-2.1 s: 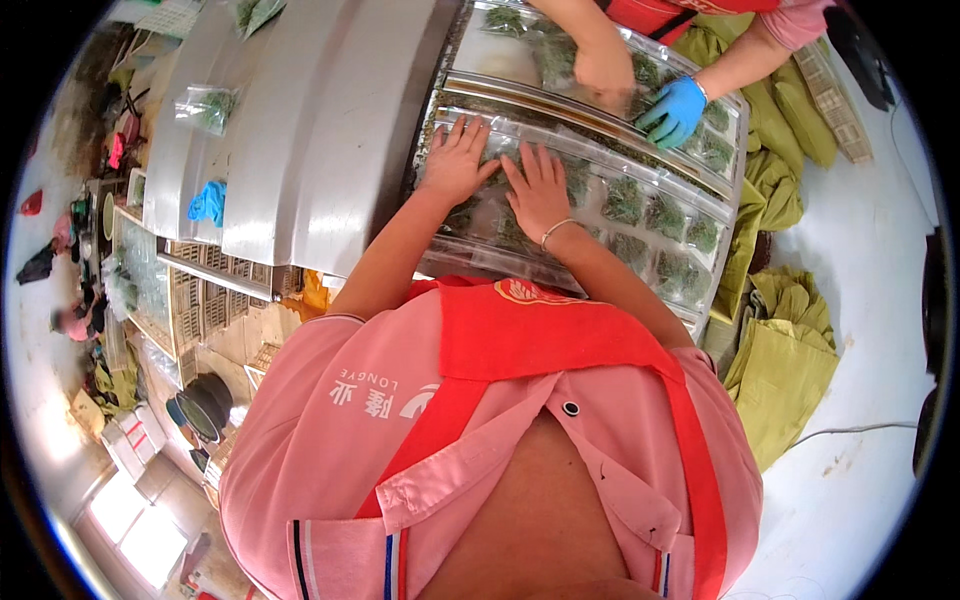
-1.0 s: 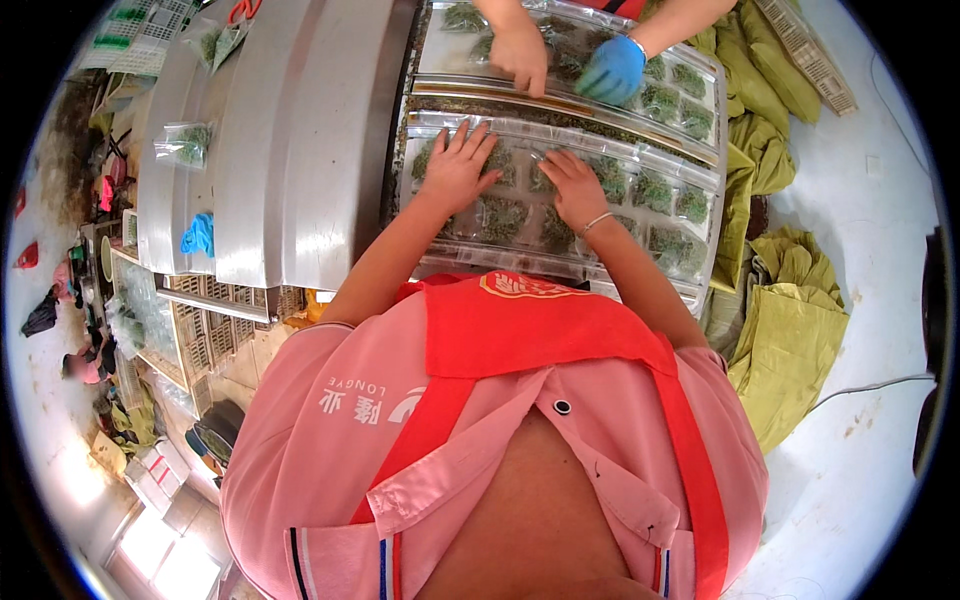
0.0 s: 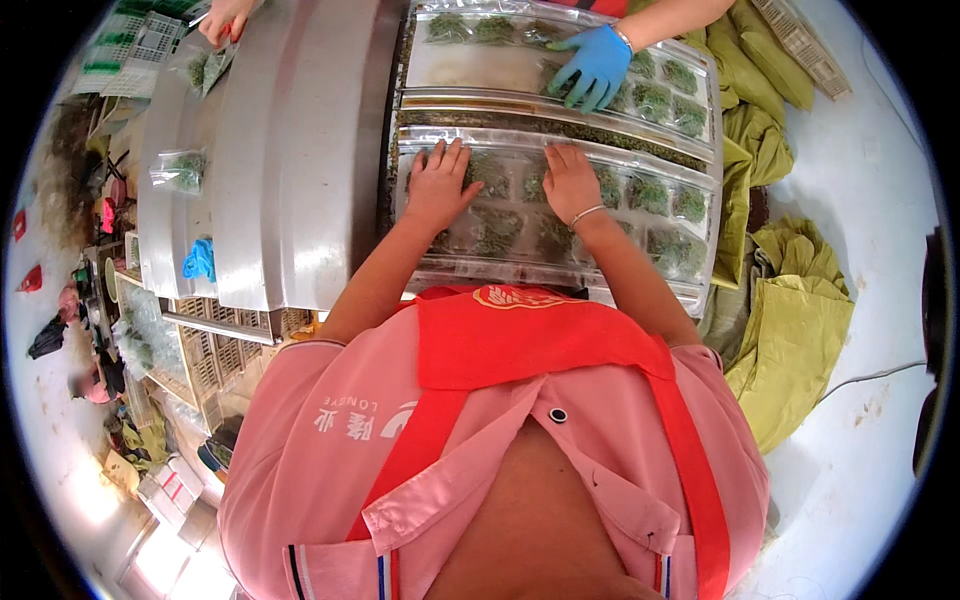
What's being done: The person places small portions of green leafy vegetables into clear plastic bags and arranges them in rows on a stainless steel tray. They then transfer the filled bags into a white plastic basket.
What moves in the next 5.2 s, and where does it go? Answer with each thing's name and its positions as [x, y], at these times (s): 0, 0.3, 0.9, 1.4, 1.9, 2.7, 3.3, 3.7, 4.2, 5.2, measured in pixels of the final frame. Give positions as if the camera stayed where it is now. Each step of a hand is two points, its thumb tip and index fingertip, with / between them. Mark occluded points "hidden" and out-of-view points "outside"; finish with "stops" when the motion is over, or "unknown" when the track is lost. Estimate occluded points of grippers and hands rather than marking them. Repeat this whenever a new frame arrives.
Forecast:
stainless steel vacuum sealer lid: [262, 157] [262, 157] [262, 157] [262, 157] [262, 157] [262, 157] [262, 157] [262, 157] [241, 231] [235, 168]
left hand: [479, 183]/[465, 148] [477, 182]/[465, 148] [471, 184]/[462, 150] [474, 214]/[473, 177] [485, 237]/[484, 199] [486, 291]/[478, 258] [460, 294]/[459, 266] [252, 308]/[242, 296] [204, 319]/[183, 307] [184, 310]/[176, 315]
right hand: [549, 173]/[550, 150] [546, 166]/[547, 148] [649, 181]/[645, 165] [654, 176]/[650, 166] [647, 175]/[651, 157] [571, 135]/[570, 132] [562, 187]/[559, 174] [445, 231]/[440, 225] [299, 293]/[287, 285] [262, 351]/[222, 338]

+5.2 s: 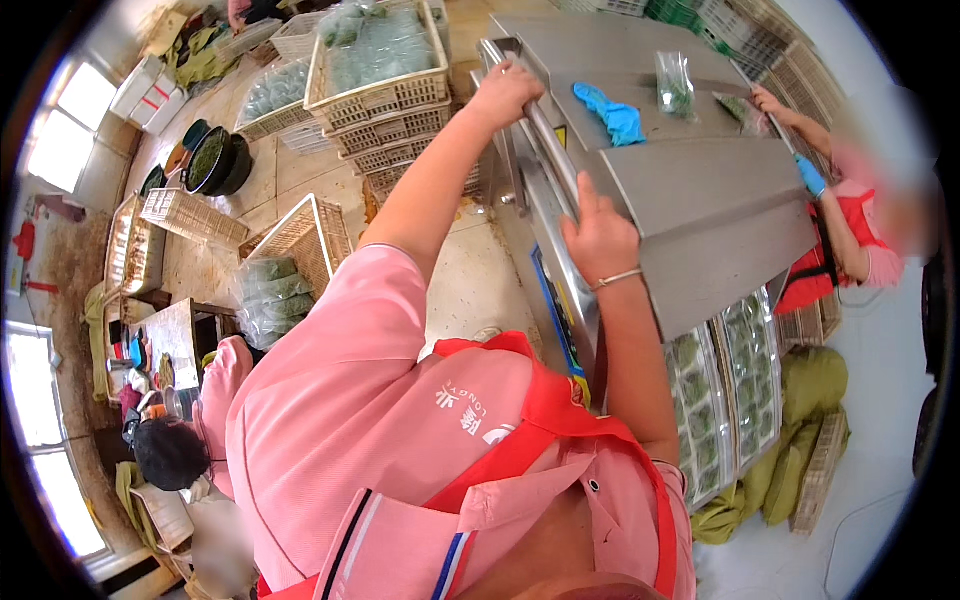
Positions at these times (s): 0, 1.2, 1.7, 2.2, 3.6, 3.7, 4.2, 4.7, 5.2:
stainless steel vacuum sealer lid: [675, 168] [708, 382] [728, 355] stops
bunch of vacuum-sealed bags of greens: hidden [581, 175] [581, 175] [581, 175] [548, 125] [549, 118] [522, 113] stops
left hand: [531, 106]/[528, 96] [603, 463]/[616, 456] [423, 281]/[426, 271] [473, 207]/[478, 201] [519, 45]/[515, 57] [520, 44]/[516, 57] [539, 75]/[550, 60] [485, 90]/[491, 79] [366, 96]/[353, 87]
right hand: [570, 219]/[587, 175] [636, 463]/[644, 452] [567, 273]/[568, 260] [675, 247]/[678, 238] [543, 71]/[573, 71] [544, 64]/[569, 65] [566, 68]/[574, 64] [618, 114]/[623, 108] [484, 79]/[496, 60]

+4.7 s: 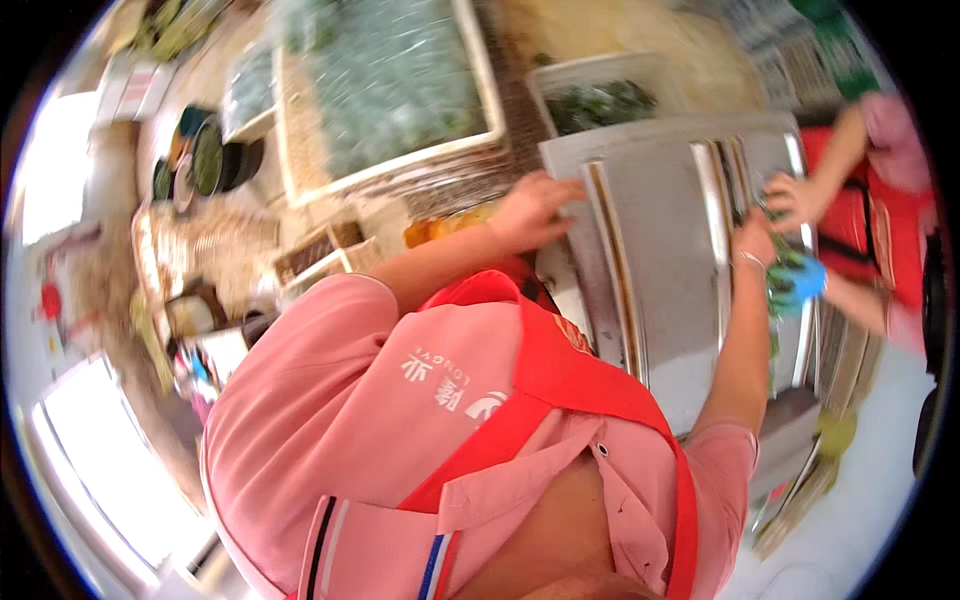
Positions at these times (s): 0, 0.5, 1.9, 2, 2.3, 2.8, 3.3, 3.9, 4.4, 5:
large bunch of open clear bags of greens: [312, 21] [312, 21] [295, 24] [304, 18] [320, 18] [337, 7] [611, 93] [739, 277] stops
left hand: [566, 218]/[577, 195] [372, 187]/[347, 169] [317, 42]/[264, 36] [318, 34]/[268, 27] [313, 39]/[289, 32] [338, 24]/[327, 4] [582, 111]/[602, 80] [709, 295]/[759, 277] [638, 238]/[658, 217] [301, 23]/[282, 21]
right hand: [742, 223]/[752, 214] [565, 184]/[586, 134] outside [280, 4]/outside [287, 17]/[287, 17] outside [638, 71]/[638, 61] [782, 275]/[790, 266] [665, 219]/[667, 199] [563, 175]/[574, 145]

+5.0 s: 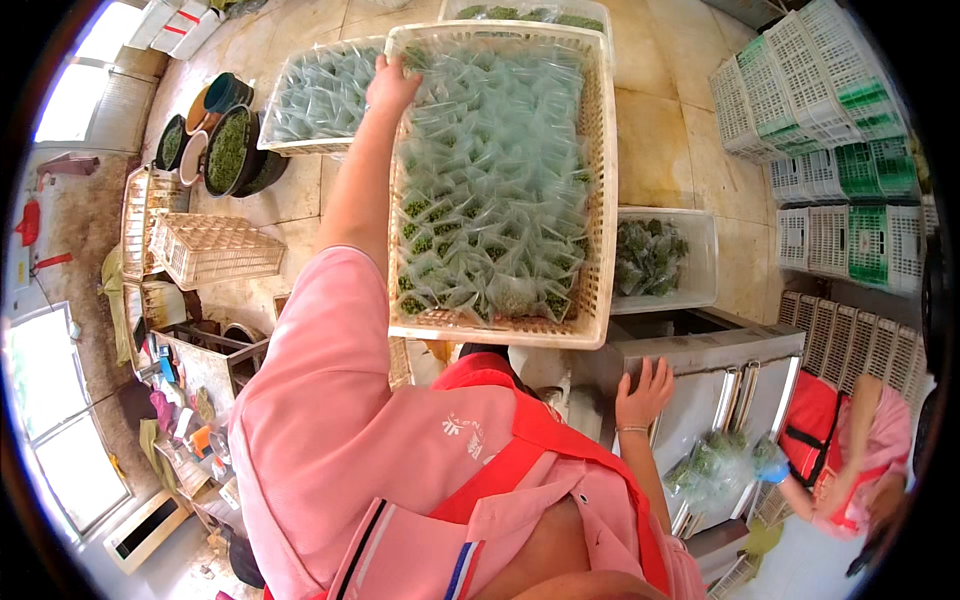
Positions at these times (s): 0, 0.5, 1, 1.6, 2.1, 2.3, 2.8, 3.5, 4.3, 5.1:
small bunch of open clear bags of greens: [487, 288] [487, 288] [483, 277] [518, 299] [693, 499] [685, 548] [696, 523] [690, 510] stops
small clear bag of greens: hidden hidden hidden hidden hidden hidden hidden [683, 519] [632, 532] [633, 528]
left hand: [422, 77]/[399, 58] [404, 50]/[388, 45] [438, 214]/[437, 209] [461, 246]/[463, 238] [714, 484]/[719, 480] [705, 532]/[711, 527] [672, 534]/[690, 535] [665, 508]/[669, 497] [638, 529]/[629, 523] [636, 526]/[632, 521]
right hand: [630, 377]/[649, 358] [629, 378]/[651, 359] [525, 302]/[547, 260] [586, 313]/[595, 316] [701, 520]/[703, 518] [698, 555]/[698, 558] [703, 518]/[723, 515] [676, 533]/[683, 535] [617, 545]/[616, 543] [624, 539]/[617, 536]

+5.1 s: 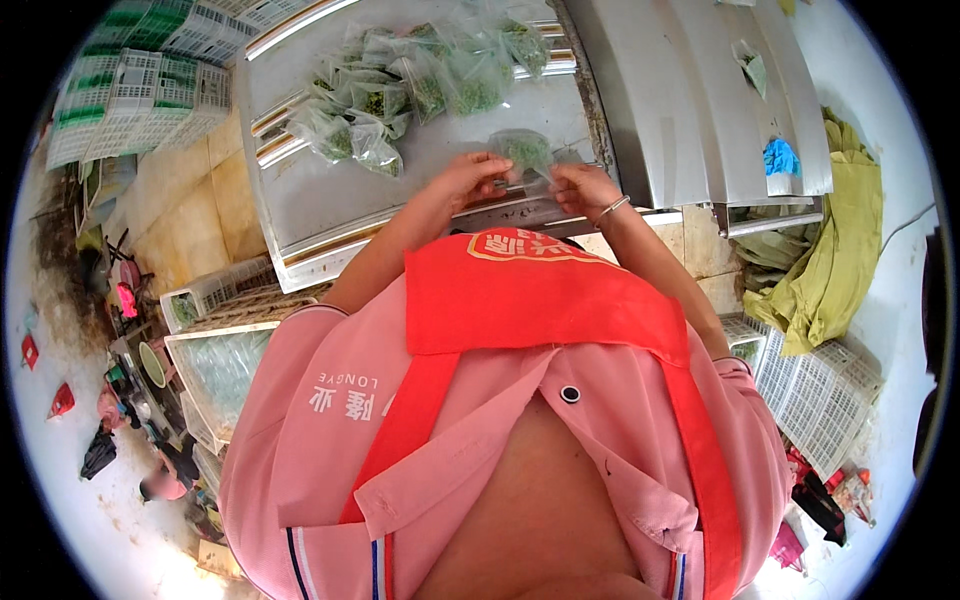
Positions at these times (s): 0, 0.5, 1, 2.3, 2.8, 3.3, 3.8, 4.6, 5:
small clear bag of greens: [523, 159] [539, 155] [533, 149] [524, 154] [547, 143] [544, 142] [557, 146] [575, 141] [569, 142]
left hand: [509, 163]/[507, 168] [519, 177]/[519, 183] [515, 165]/[516, 167] [506, 168]/[507, 168] [517, 170]/[511, 168] [520, 167]/[510, 167] [506, 181]/[489, 180] [299, 203]/[278, 217] [299, 203]/[277, 215]
right hand: [551, 165]/[554, 175] [563, 170]/[565, 180] [563, 162]/[566, 171] [553, 158]/[555, 160] [578, 147]/[579, 144] [597, 179]/[583, 171] [584, 179]/[580, 180] [549, 184]/[545, 177] [538, 191]/[534, 185]

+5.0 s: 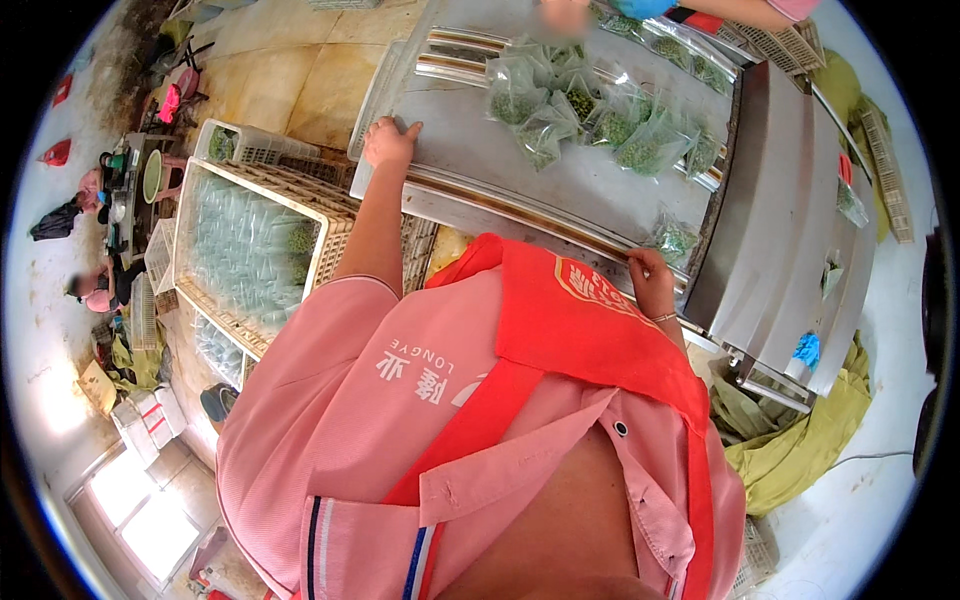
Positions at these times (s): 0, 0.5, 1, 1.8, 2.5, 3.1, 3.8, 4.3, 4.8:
small clear bag of greens: [645, 151] [645, 151] [648, 159] [619, 207] [609, 206] [613, 196] [618, 212] [629, 221] [629, 221]
left hand: [420, 126]/[390, 121] [420, 110]/[391, 98] [434, 95]/[409, 90] [608, 193]/[602, 198] [579, 210]/[574, 210] [583, 204]/[575, 202] [587, 222]/[576, 210] [563, 214]/[554, 208] [548, 152]/[542, 139]
right hand: [633, 261]/[633, 254] [681, 173]/[685, 161] [674, 178]/[674, 178] [639, 224]/[635, 229] [632, 228]/[631, 230] [635, 251]/[631, 242] [630, 261]/[628, 252] [657, 282]/[656, 270] [662, 276]/[660, 270]

